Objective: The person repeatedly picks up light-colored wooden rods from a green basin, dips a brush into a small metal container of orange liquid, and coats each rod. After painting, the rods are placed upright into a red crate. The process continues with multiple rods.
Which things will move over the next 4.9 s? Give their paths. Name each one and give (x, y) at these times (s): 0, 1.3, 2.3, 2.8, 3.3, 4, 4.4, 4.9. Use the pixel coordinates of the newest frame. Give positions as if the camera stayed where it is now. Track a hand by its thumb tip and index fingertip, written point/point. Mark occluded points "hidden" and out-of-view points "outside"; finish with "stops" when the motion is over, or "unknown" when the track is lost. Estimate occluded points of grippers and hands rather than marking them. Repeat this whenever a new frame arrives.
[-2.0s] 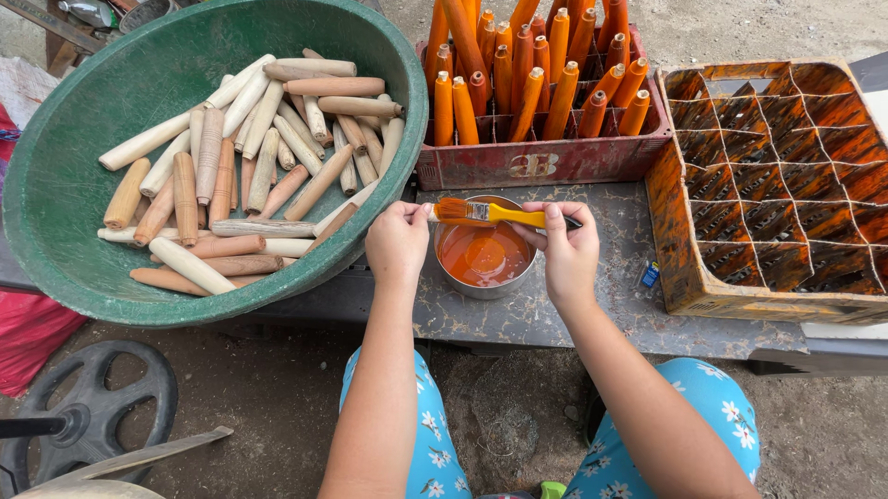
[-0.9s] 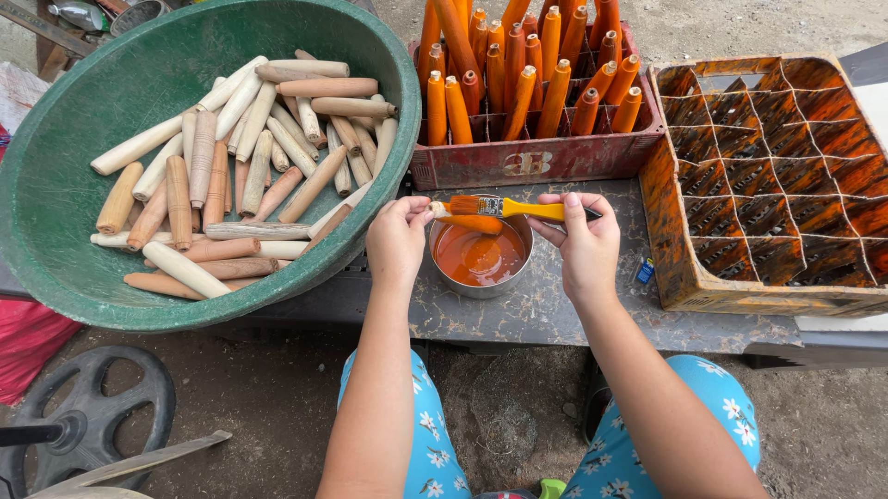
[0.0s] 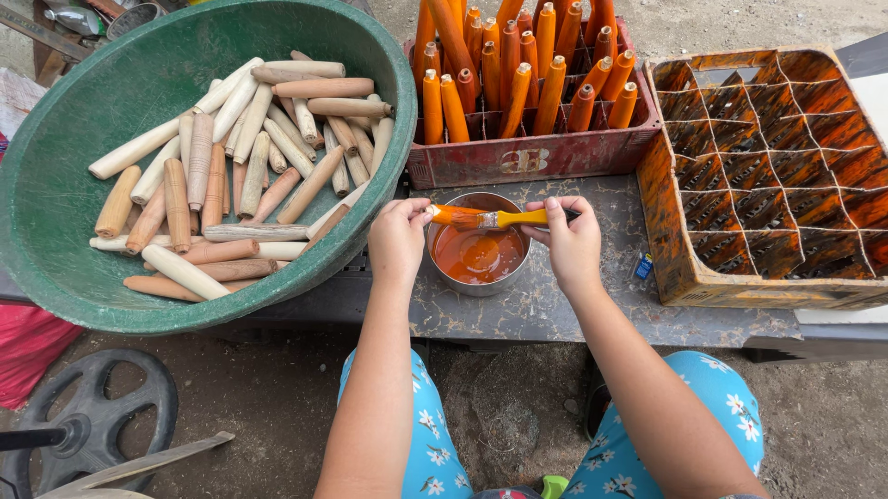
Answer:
yellow-handled paintbrush: (511, 218) (515, 209) (524, 200) (528, 219) (523, 222) (523, 231) (524, 202) (513, 206)
left hand: (429, 213)/(427, 201) (436, 213)/(428, 196) (433, 213)/(411, 155) (429, 212)/(405, 155) (438, 209)/(405, 161) (428, 207)/(414, 165) (425, 207)/(397, 151) (435, 205)/(400, 159)
right hand: (555, 199)/(550, 203) (569, 191)/(564, 196) (585, 184)/(577, 190) (569, 195)/(567, 201) (532, 220)/(541, 219) (537, 216)/(539, 219) (580, 188)/(571, 193) (568, 191)/(563, 194)

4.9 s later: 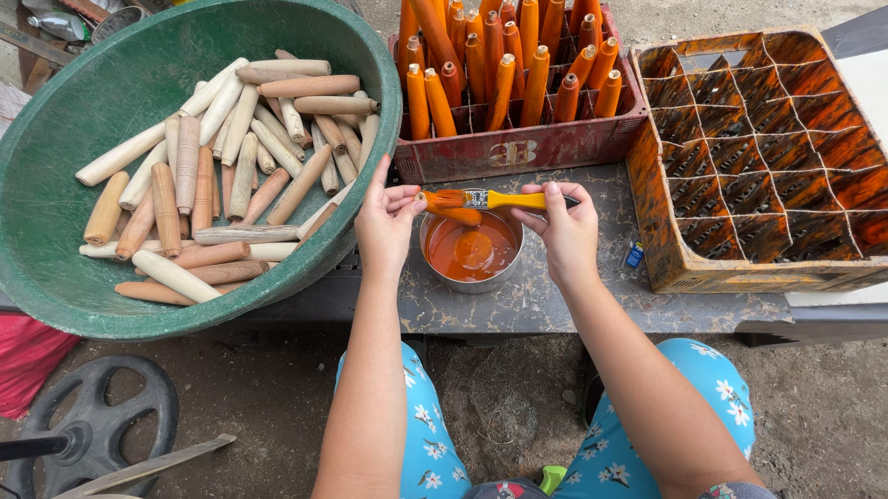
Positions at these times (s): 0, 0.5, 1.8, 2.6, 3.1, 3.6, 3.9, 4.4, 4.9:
yellow-handled paintbrush: (499, 200) (502, 210) (514, 213) (509, 209) (510, 226) hidden hidden hidden hidden
orange-painted wooden rod: (451, 209) (450, 208) (455, 214) (451, 208) (458, 210) (560, 79) outside (679, 10) (642, 31)
left hand: (421, 202)/(384, 157) (411, 204)/(374, 152) (419, 207)/(377, 152) (418, 205)/(418, 186) (426, 201)/(441, 180) (494, 36)/(515, 23) outside outside outside
right hand: (554, 183)/(549, 186) (548, 190)/(545, 195) (536, 201)/(538, 205) (524, 204)/(526, 205) (523, 212)/(525, 213) (495, 257)/(502, 252) (494, 262)/(502, 256) (506, 273)/(502, 247) (501, 264)/(501, 264)

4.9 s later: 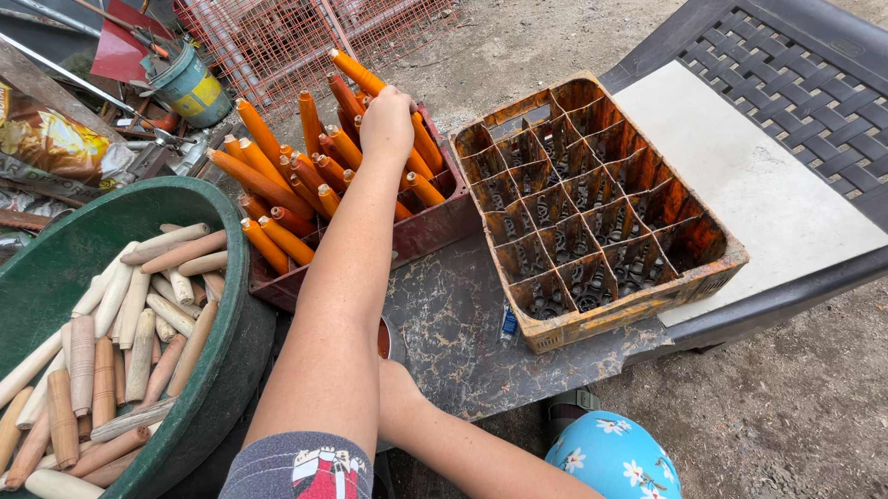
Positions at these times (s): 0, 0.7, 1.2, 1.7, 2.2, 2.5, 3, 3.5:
yellow-handled paintbrush: hidden (338, 357) (340, 356) (328, 353) (346, 353) (336, 374) (367, 345) (350, 339)
orange-painted wooden rod: (425, 144) (393, 173) stops
pale cream wooden rod: (64, 487) (64, 487) (64, 487) outside outside outside (252, 405) (252, 391)
left hand: (405, 113)/(418, 110) (81, 327)/(87, 309) (87, 417)/(80, 413) (124, 482)/outside outside (50, 451)/(30, 413) (271, 393)/(267, 373) (270, 375)/(257, 356)
right hand: (343, 397)/(350, 393) (333, 359)/(338, 350) (343, 357)/(351, 347) (333, 358)/(337, 346) (347, 359)/(351, 349) (343, 377)/(346, 367) (371, 328)/(379, 326) (380, 312)/(380, 316)

